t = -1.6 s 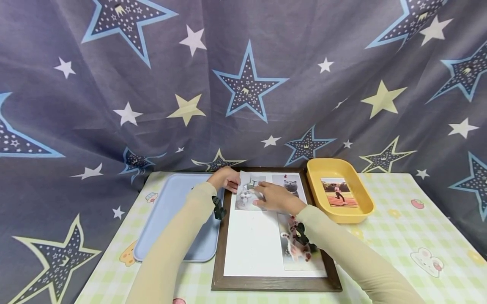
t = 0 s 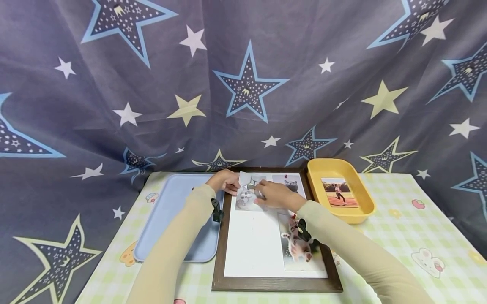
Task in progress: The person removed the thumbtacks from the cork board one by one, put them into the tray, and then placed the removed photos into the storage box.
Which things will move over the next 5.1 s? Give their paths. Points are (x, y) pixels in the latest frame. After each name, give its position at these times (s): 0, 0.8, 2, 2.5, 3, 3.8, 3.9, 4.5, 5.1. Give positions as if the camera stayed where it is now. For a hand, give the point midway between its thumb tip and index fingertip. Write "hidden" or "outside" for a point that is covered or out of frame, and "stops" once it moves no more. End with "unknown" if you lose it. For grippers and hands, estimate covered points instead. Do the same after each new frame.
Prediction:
white and gray cat photo: (251, 192) (252, 191) (252, 191) (252, 192) (252, 192) (252, 186) (253, 185) (278, 175) (302, 169)
left hand: (235, 184) (235, 184) (236, 183) (234, 183) (233, 183) (234, 175) (235, 174) (258, 167) (281, 163)
right hand: (247, 195) (272, 183) (343, 177) (351, 178) (355, 185) stops

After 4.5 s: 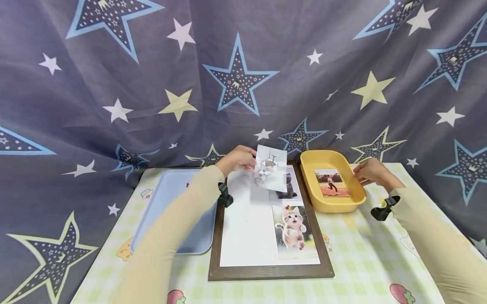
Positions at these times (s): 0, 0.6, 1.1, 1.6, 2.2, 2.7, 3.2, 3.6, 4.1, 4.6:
white and gray cat photo: (271, 168) (294, 162) (299, 167) (303, 167) (310, 171) (315, 171) (319, 174) (320, 176) stops
left hand: (251, 160) (274, 156) (278, 159) (282, 160) (290, 163) (295, 164) (300, 166) (302, 169) stops

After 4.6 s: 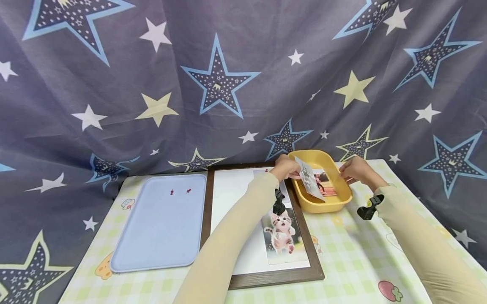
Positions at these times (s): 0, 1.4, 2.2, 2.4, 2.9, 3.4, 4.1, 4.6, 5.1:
white and gray cat photo: (309, 178) (311, 179) (314, 179) (315, 179) (316, 180) (319, 182) stops

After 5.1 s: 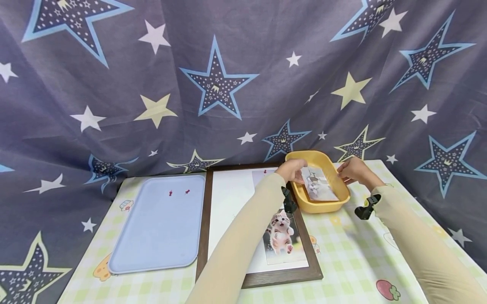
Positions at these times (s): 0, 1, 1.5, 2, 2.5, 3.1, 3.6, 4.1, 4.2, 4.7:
left hand: (296, 168) (298, 171) (300, 171) (290, 171) (274, 184) (257, 197) (260, 203) (264, 205) (266, 206) (267, 210)
right hand: (330, 175) (330, 175) (330, 175) (329, 175) (323, 161) (286, 174) (271, 203) (266, 223) (266, 226) (265, 237)

